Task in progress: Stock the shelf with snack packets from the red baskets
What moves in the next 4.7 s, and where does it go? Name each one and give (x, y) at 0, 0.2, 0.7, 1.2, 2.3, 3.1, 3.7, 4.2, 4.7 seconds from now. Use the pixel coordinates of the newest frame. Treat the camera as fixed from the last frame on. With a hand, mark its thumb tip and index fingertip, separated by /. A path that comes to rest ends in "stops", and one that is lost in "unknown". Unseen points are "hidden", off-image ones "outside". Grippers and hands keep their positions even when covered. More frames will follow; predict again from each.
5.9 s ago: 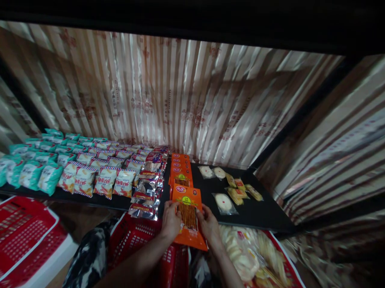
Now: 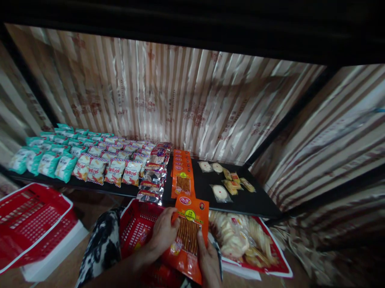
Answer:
orange snack packet: (188, 236) (189, 232) (189, 200) (185, 190) (185, 191) (185, 193) (186, 193) (184, 192) (183, 191)
left hand: (175, 219)/(177, 211) (176, 223)/(177, 209) (181, 200)/(180, 191) (181, 188)/(180, 185) (182, 192)/(180, 183) (193, 184)/(189, 174) (193, 184)/(189, 175) (192, 183)/(188, 174) (189, 182)/(187, 173)
right hand: (200, 231)/(192, 229) (202, 225)/(195, 225) (200, 200)/(201, 196) (196, 190)/(195, 186) (193, 190)/(193, 185) (194, 187)/(194, 182) (195, 187)/(192, 183) (194, 185)/(190, 182) (192, 184)/(189, 181)

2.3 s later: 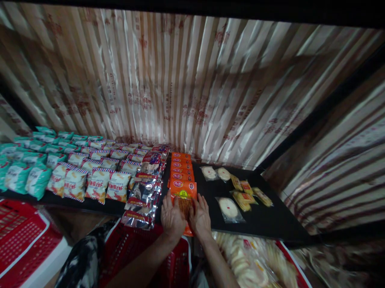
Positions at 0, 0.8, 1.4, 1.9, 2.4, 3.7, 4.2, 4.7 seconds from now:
left hand: (178, 210)/(177, 198) (194, 198)/(189, 185) (194, 198)/(188, 185) (192, 197)/(187, 184) (189, 195)/(186, 183) stops
right hand: (193, 206)/(193, 198) (195, 201)/(194, 194) (195, 201)/(192, 195) (194, 199)/(190, 193) (192, 197)/(189, 192) unknown

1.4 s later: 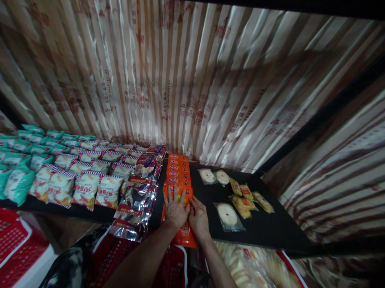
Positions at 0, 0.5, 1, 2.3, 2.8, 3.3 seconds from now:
left hand: (190, 204)/(185, 190) (188, 202)/(183, 188) (185, 200)/(182, 187) stops

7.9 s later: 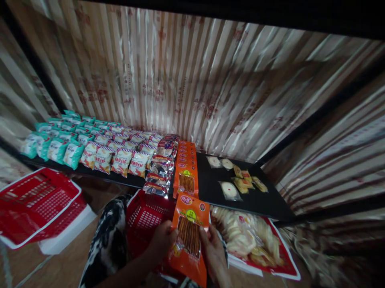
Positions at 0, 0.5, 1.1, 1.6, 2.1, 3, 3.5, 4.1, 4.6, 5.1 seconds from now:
orange snack packet: (188, 236) (192, 207) (189, 192) (187, 193) stops
left hand: (176, 232)/(173, 235) (184, 209)/(182, 200) (184, 195)/(183, 186) (187, 200)/(184, 187) (195, 181)/(195, 172) stops
right hand: (201, 227)/(199, 220) (205, 200)/(204, 195) (199, 184)/(200, 181) (198, 185)/(198, 181) (198, 185)/(198, 182) (199, 179)/(197, 175) (203, 170)/(201, 169) (203, 172)/(202, 169) (200, 176)/(200, 173) (199, 176)/(197, 174)

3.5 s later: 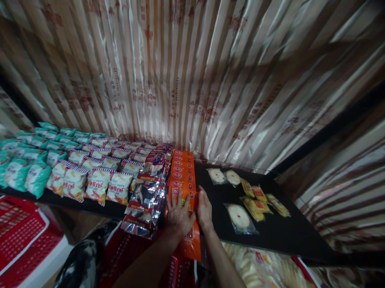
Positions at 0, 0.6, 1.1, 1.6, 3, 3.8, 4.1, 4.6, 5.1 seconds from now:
left hand: (195, 211)/(191, 194) (196, 211)/(190, 193) (193, 211)/(191, 193) (192, 210)/(191, 194) (192, 267)/(205, 259) outside outside outside outside
right hand: (202, 192)/(199, 187) (202, 193)/(201, 187) (198, 198)/(198, 193) (197, 198)/(195, 194) (210, 212)/(209, 203) (194, 269)/(191, 259) (220, 271)/(212, 260) outside/(250, 284) outside/(267, 286)

